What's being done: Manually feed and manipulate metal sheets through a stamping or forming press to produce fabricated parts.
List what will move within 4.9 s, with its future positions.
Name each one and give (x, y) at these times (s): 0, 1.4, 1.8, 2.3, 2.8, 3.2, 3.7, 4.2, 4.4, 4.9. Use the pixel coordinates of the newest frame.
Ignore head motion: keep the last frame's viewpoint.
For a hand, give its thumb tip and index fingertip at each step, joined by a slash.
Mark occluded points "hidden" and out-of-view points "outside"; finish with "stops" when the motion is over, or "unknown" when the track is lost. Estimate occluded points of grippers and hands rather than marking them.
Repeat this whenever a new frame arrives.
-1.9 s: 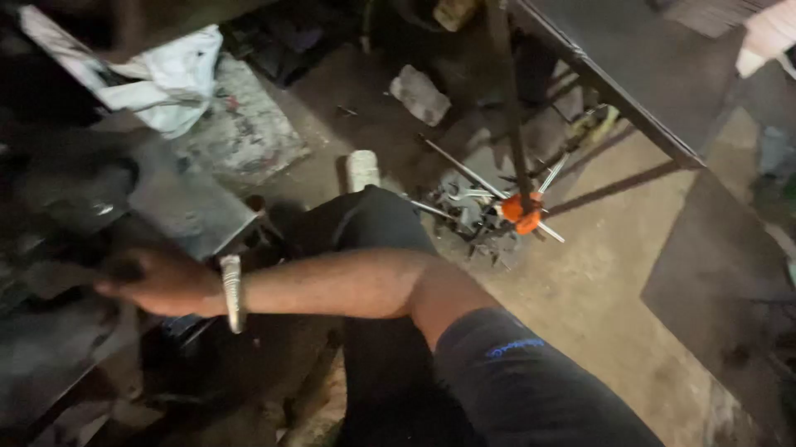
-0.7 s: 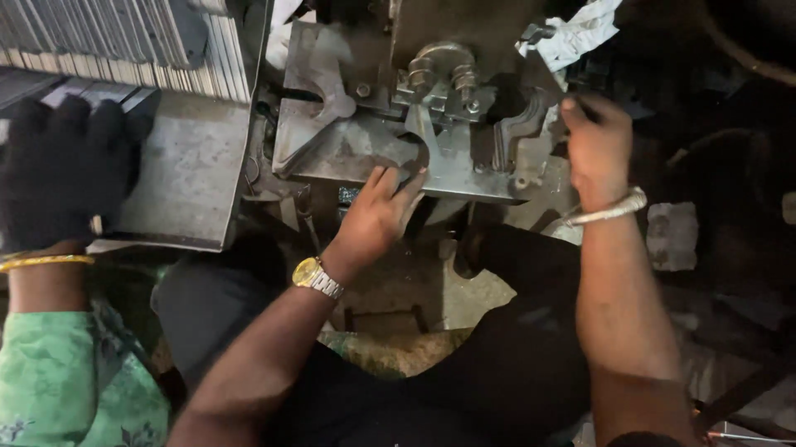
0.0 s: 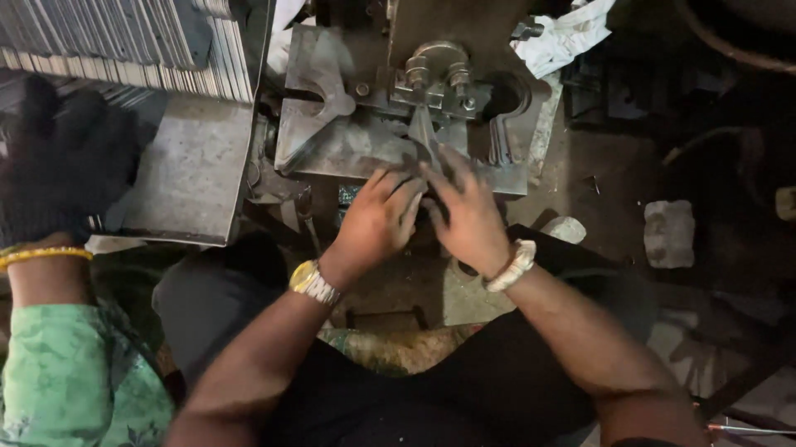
notched flat metal plate: (427, 151) (476, 182) (533, 111) hidden hidden hidden hidden hidden hidden hidden
stack of stamped metal plates: (504, 124) (504, 124) (504, 124) (504, 124) (483, 145) (465, 138) (473, 138) (491, 162) (512, 166) (494, 159)
left hand: (419, 207)/(424, 178) (378, 181)/(381, 167) (414, 241)/(420, 222) (510, 175)/(514, 124) (495, 157)/(480, 80) (464, 160)/(488, 83) (495, 156)/(502, 95) (500, 172)/(495, 148) (540, 165)/(538, 125) (527, 164)/(530, 139)
right hand: (438, 202)/(433, 166) (488, 174)/(486, 169) (539, 86)/(563, 80) (557, 125)/(553, 128) (527, 133)/(531, 131) (503, 133)/(500, 133) (509, 117)/(486, 135) (506, 152)/(505, 144) (544, 139)/(520, 146) (511, 136)/(497, 140)

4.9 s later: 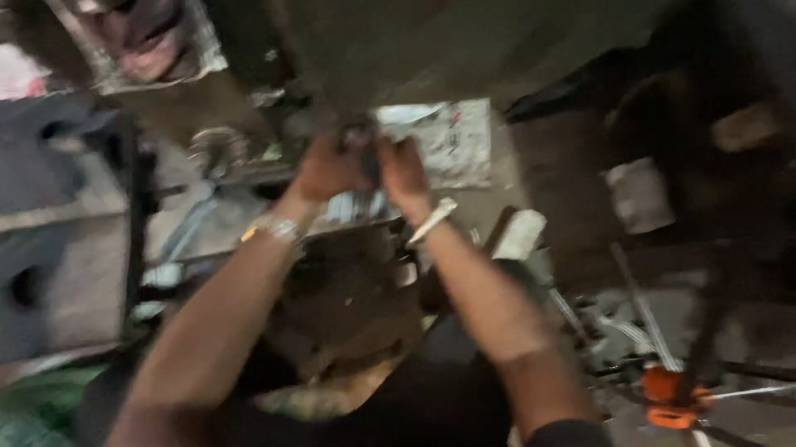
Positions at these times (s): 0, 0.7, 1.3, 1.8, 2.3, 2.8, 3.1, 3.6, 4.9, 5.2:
stack of stamped metal plates: (361, 171) (340, 184) (331, 189) (321, 187) (320, 187) (326, 185) (325, 183) (327, 178) hidden (412, 170)
left hand: (366, 169)/(376, 144) (314, 148)/(318, 142) (306, 167)/(304, 150) (298, 170)/(288, 157) (303, 171)/(295, 157) (313, 169)/(314, 156) (313, 168)/(308, 155) (305, 174)/(303, 144) (313, 341)/(314, 329) (314, 335)/(315, 325)
right hand: (380, 145)/(377, 151) (357, 142)/(362, 151) (338, 171)/(339, 152) (322, 186)/(324, 153) (319, 189)/(321, 149) (318, 185)/(320, 152) (318, 181)/(320, 152) (305, 186)/(341, 145) unknown

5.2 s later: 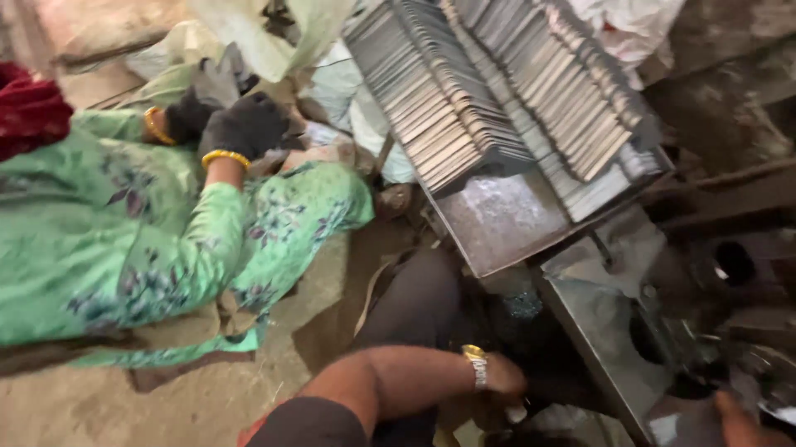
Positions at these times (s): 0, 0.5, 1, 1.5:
stack of stamped metal plates: (696, 416) (700, 424) (727, 422) outside
left hand: (466, 347)/(467, 338) (475, 408)/(479, 406) (503, 363)/(509, 365) unknown
right hand: (743, 390)/(773, 408) (703, 387)/(728, 405) (731, 389)/(745, 414) outside

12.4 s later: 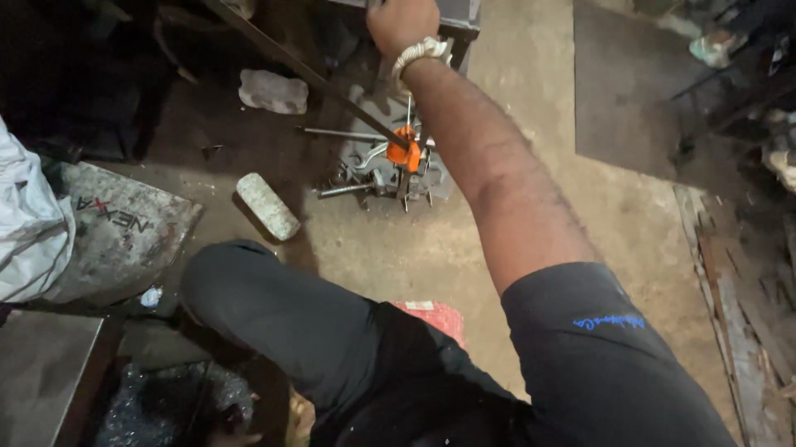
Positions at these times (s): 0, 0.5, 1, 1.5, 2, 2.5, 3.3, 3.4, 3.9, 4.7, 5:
right hand: outside/(385, 7) (365, 2)/(376, 10) (350, 17)/(373, 3) (163, 299)/(180, 267) (178, 255)/(182, 234) (86, 400)/(96, 373) outside outside outside outside outside

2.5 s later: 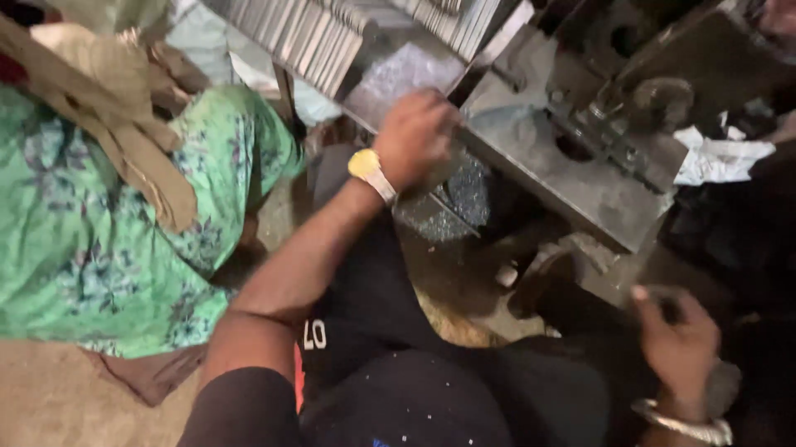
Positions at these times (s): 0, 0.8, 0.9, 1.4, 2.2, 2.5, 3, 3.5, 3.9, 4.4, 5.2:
bunch of notched metal blanks: (352, 52) (382, 34) (382, 40) (381, 62) (393, 72) (400, 68) (500, 57) (551, 58) (533, 72) (527, 75) (527, 75)
left hand: (449, 128)/(449, 113) (389, 57)/(380, 8) (389, 60)/(370, 12) (403, 55)/(381, 39) (402, 84)/(380, 58) (408, 82)/(393, 50) (498, 75)/(485, 29) (524, 74)/(534, 19) (523, 101)/(550, 41) (383, 27)/(378, 20) (358, 31)/outside
right hand: (636, 291)/(645, 297) (494, 263)/(493, 232) (495, 265)/(494, 234) (503, 253)/(503, 218) (504, 263)/(505, 227) (502, 260)/(503, 228) (499, 258)/(503, 225) (515, 257)/(519, 222) (513, 255)/(516, 222) (499, 267)/(503, 235) (487, 266)/(489, 236)

